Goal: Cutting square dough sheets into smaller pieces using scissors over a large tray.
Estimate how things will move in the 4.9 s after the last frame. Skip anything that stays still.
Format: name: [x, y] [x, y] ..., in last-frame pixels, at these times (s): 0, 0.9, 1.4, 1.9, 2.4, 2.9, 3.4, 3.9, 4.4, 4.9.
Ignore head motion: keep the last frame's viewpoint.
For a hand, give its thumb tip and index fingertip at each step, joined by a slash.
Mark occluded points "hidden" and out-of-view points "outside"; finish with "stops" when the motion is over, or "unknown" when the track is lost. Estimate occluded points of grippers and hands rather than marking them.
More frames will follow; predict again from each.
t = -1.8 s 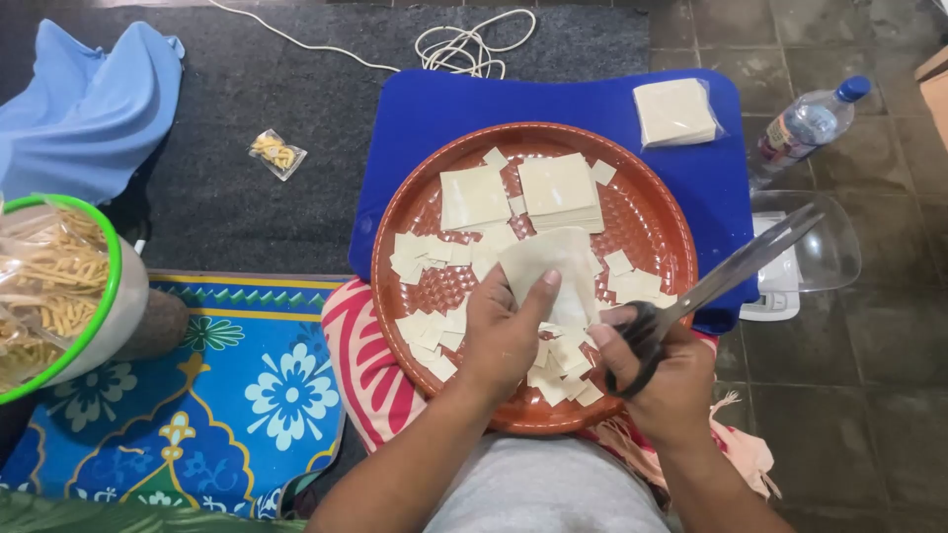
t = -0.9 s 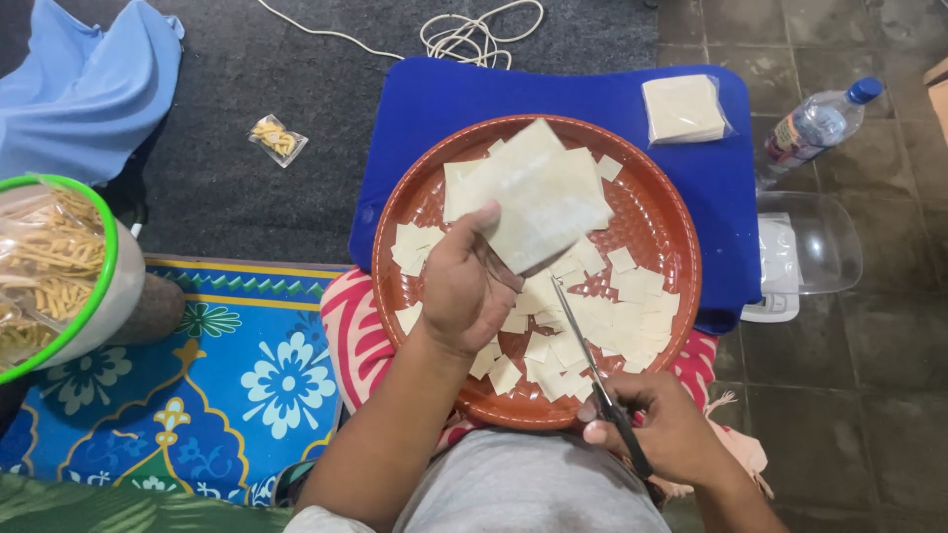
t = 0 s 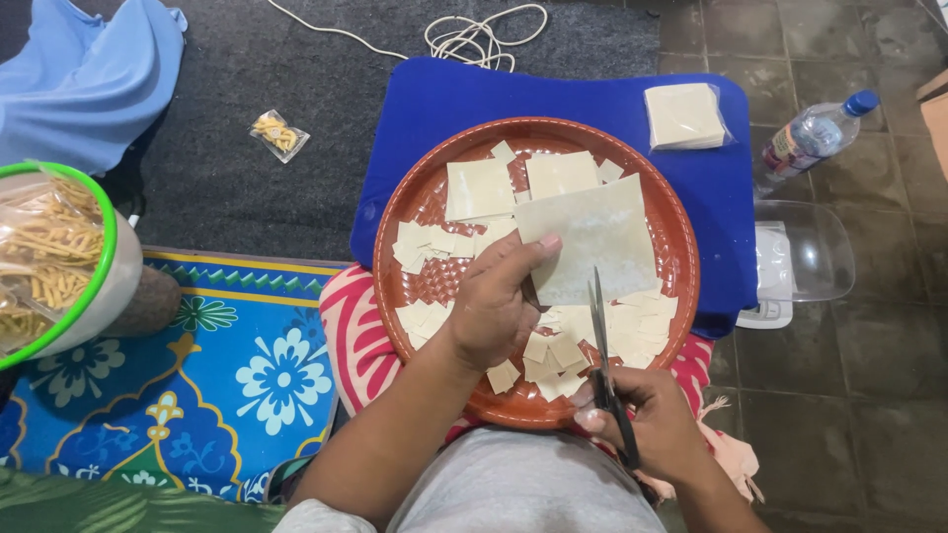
black-handled scissors: [606, 373] [592, 371] [601, 365] [597, 363] [622, 330] [631, 327] [612, 354] [576, 378] [572, 375] [645, 390]
pale dough sheet: [590, 240] [585, 245] [578, 244] [579, 246] [566, 230] [538, 275] [529, 213] [555, 216] [538, 209] [579, 259]
left hand: [536, 243]/[562, 254] [533, 247]/[567, 241] [525, 243]/[550, 250] [527, 243]/[561, 235] [534, 268]/[553, 263] [509, 271]/[532, 272] [496, 221]/[528, 202] [528, 287]/[493, 204] [466, 200]/[524, 155] [527, 260]/[543, 186]
right hand: [580, 422]/[578, 411] [567, 423]/[566, 410] [577, 411]/[574, 397] [569, 412]/[569, 398] [601, 375]/[605, 378] [632, 380]/[645, 373] [580, 407]/[579, 382] [554, 431]/[554, 416] [564, 433]/[558, 428] [629, 463]/[610, 429]

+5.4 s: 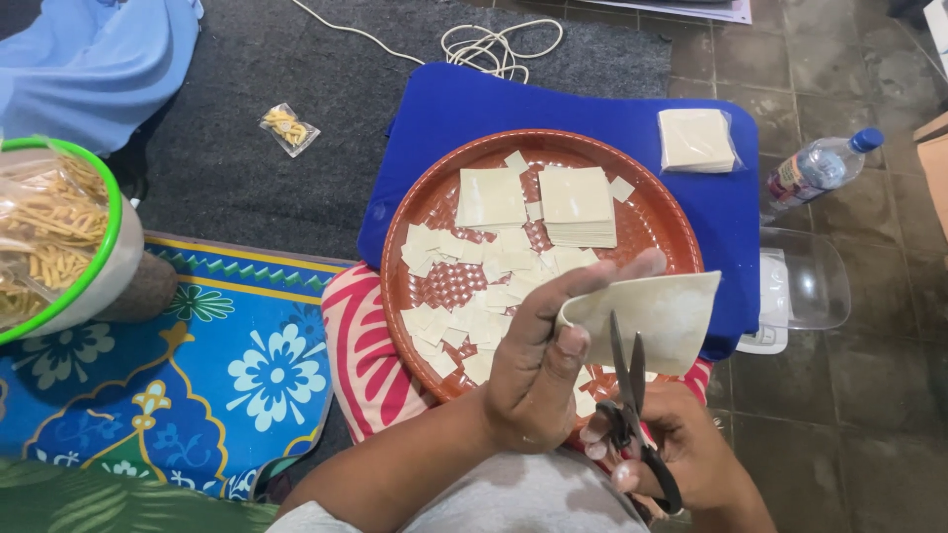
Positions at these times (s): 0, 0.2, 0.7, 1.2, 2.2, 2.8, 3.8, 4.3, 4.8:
black-handled scissors: [631, 415] [630, 413] [762, 362] [732, 345] [728, 386] [745, 323] [601, 398] stops
pale dough sheet: [646, 320] [648, 326] [597, 336] [596, 346] [579, 359] [580, 294] [613, 249] [616, 253] [619, 256]
left hand: [586, 332]/[609, 277] [585, 341]/[614, 295] [575, 308]/[579, 261] [610, 336]/[612, 299] [602, 356]/[561, 321] [534, 263]/[563, 258] [536, 210]/[622, 190] [537, 246]/[580, 208] [551, 257]/[585, 201]
right hand: [609, 485]/[596, 446] [611, 482]/[595, 441] [657, 375]/[671, 352] [625, 368]/[634, 346] [618, 394]/[639, 364] [664, 347]/[673, 330] [574, 456]/[574, 435] [578, 454]/[575, 438] [576, 456]/[580, 440]

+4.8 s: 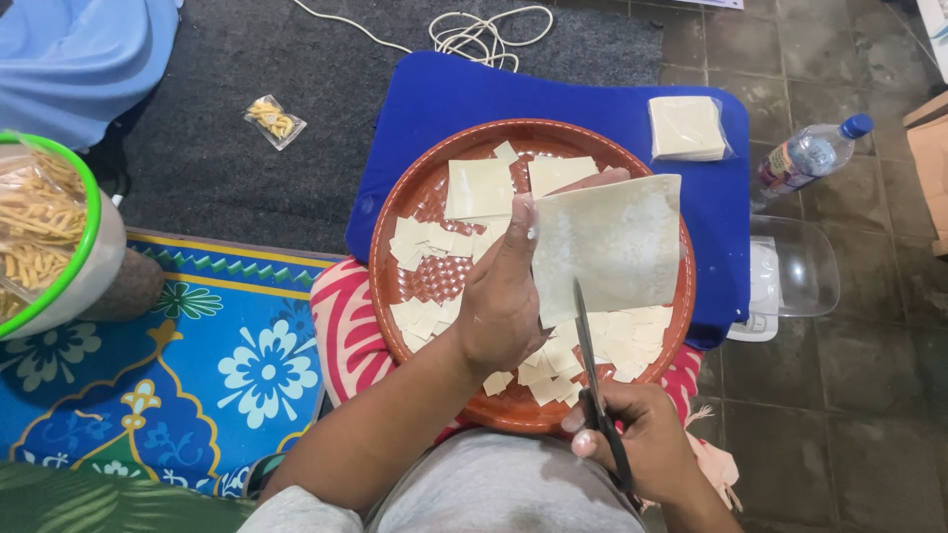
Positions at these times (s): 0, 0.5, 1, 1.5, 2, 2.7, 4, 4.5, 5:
black-handled scissors: [594, 388] [597, 386] [602, 381] [611, 375] [608, 363] [585, 341] [596, 365] [598, 362] [599, 357]
pale dough sheet: [607, 246] [620, 269] [628, 276] [648, 296] [636, 292] [547, 241] [573, 265] [578, 265] [588, 291]
left hand: [539, 248]/[573, 191] [544, 230]/[626, 204] [553, 237]/[630, 201] [575, 259]/[640, 217] [580, 320]/[554, 260] [499, 211]/[542, 208] [544, 240]/[564, 229] [551, 244]/[558, 232] [565, 269]/[590, 264]
right hand: [568, 447]/[572, 431] [572, 444]/[572, 427] [574, 437]/[577, 426] [584, 431]/[578, 407] [581, 413]/[586, 418] [569, 377]/[573, 393] [574, 411]/[580, 410] [577, 408]/[590, 415] [576, 406]/[578, 398]

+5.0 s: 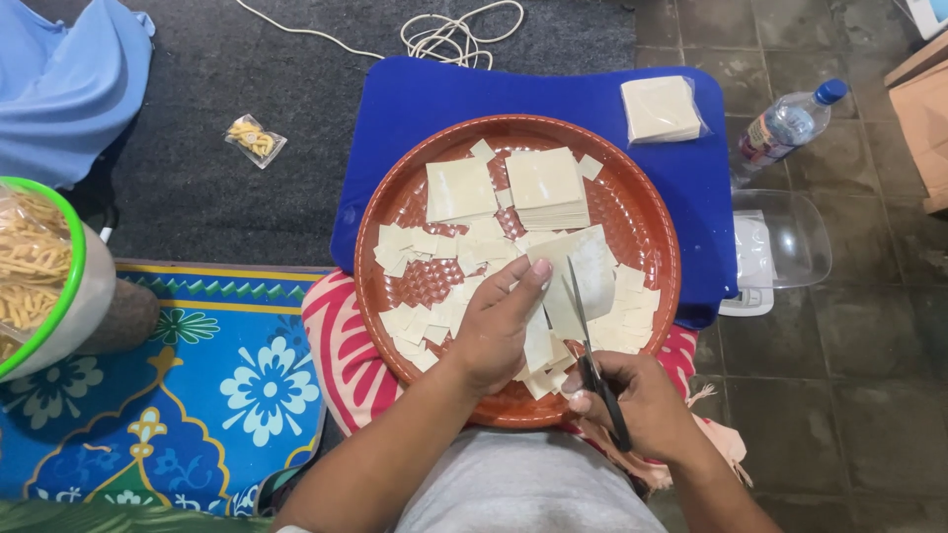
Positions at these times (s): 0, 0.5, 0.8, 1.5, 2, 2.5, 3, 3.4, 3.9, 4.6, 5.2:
black-handled scissors: [590, 352] [588, 350] [590, 350] [571, 337] [621, 314] [614, 277] [622, 278] [658, 259] [656, 258] [683, 272] [698, 290]
pale dough sheet: [569, 289] [570, 289] [571, 297] [551, 293] [536, 289] [553, 317] [560, 325] [561, 312] [588, 280] [578, 281] [584, 293]
left hand: [543, 269]/[570, 261] [542, 275]/[569, 266] [547, 281]/[575, 274] [519, 268]/[552, 267] [513, 264]/[519, 260] [554, 303]/[555, 294] [558, 316]/[568, 299] [547, 271]/[568, 276] [550, 247]/[566, 259] [565, 284]/[559, 268] [573, 305]/[553, 240]
right hand: [569, 404]/[572, 395] [569, 403]/[576, 400] [569, 398]/[580, 405] [551, 362]/[568, 397] [591, 345]/[602, 353] [574, 310]/[591, 310] [582, 308]/[597, 310] [598, 287]/[612, 285] [599, 283]/[611, 279] [608, 284]/[616, 285] [618, 293]/[630, 289]

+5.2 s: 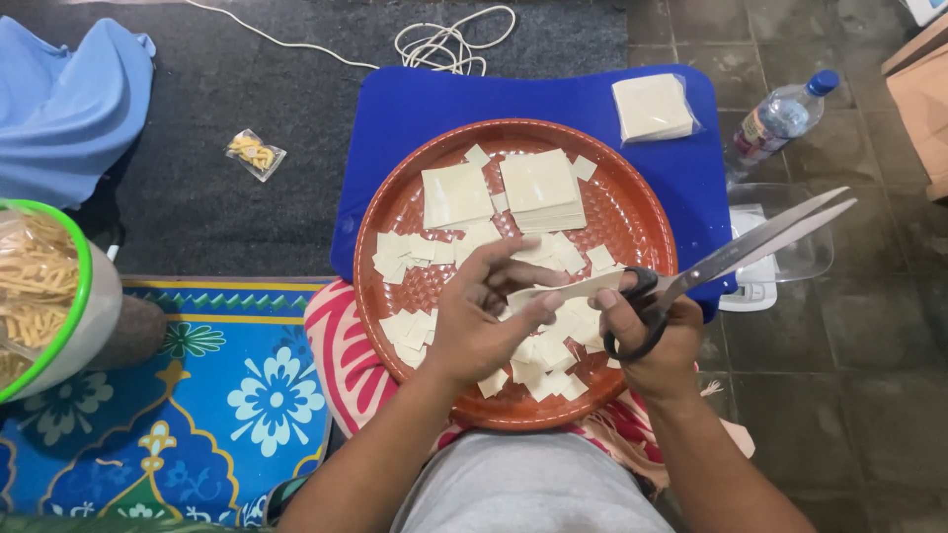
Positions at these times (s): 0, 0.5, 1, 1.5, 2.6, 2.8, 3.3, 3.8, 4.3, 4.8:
black-handled scissors: [683, 283] [638, 280] [591, 356] [591, 355] [583, 353] [583, 354] [582, 352] [588, 352] stops
pale dough sheet: [569, 292] [542, 286] [519, 230] [544, 252] [546, 263] stops
left hand: [556, 304]/[534, 241] [532, 284]/[545, 272] [498, 235]/[520, 211] [526, 256]/[549, 235] [536, 271]/[548, 242] [538, 273]/[549, 242] [522, 263]/[548, 241] [526, 266]/[557, 236] [539, 273]/[572, 258] [520, 258]/[566, 255]
right hand: [604, 289]/[616, 285] [586, 301]/[591, 310] [569, 409]/[572, 395] [572, 409]/[575, 396] [562, 406]/[564, 393] [560, 405]/[564, 395] [560, 402]/[570, 405] [567, 401]/[580, 407] [570, 400]/[578, 403] [573, 389]/[583, 398]

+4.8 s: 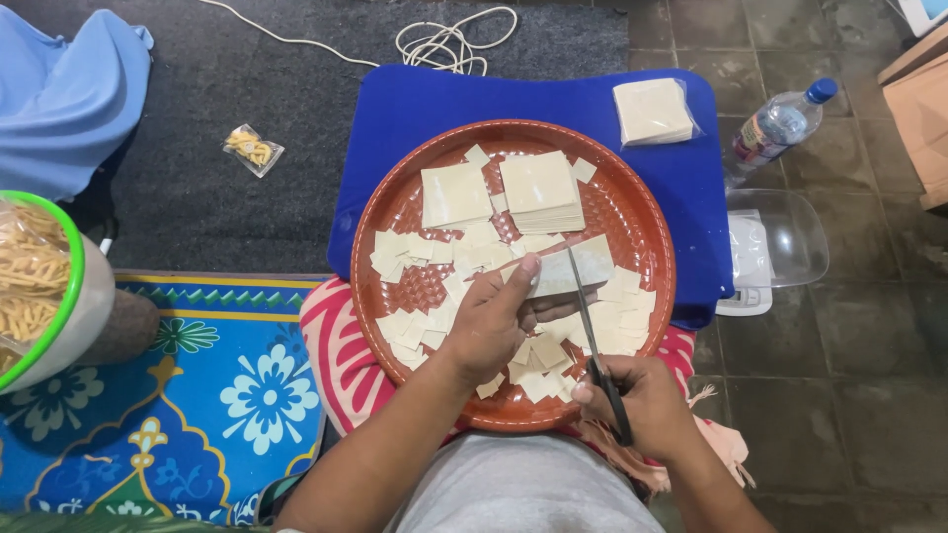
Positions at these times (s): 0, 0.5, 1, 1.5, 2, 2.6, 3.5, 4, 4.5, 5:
black-handled scissors: [594, 349] [578, 351] [569, 353] [572, 349] [573, 349] [598, 357] [592, 357] [587, 357] [587, 356] [593, 363]
pale dough sheet: [560, 268] [514, 248] [535, 256] [546, 264] [549, 271] hidden hidden hidden hidden hidden
narrow dough strip: hidden hidden hidden hidden hidden hidden hidden hidden [481, 301] [509, 268]
left hand: [528, 261]/[574, 258] [481, 229]/[539, 224] [499, 235]/[556, 224] [511, 243]/[567, 233] [518, 249]/[576, 240] [471, 267]/[489, 256] [453, 323]/[475, 310] [460, 318]/[470, 312] [464, 318]/[467, 316] [503, 267]/[513, 250]
right hand: [576, 393]/[585, 402] [567, 383]/[567, 403] [560, 398]/[567, 414] [561, 392]/[566, 401] [558, 389]/[568, 406] [582, 380]/[586, 411] [573, 385]/[582, 410] [570, 389]/[577, 405] [571, 388]/[579, 406] [589, 426]/[585, 406]

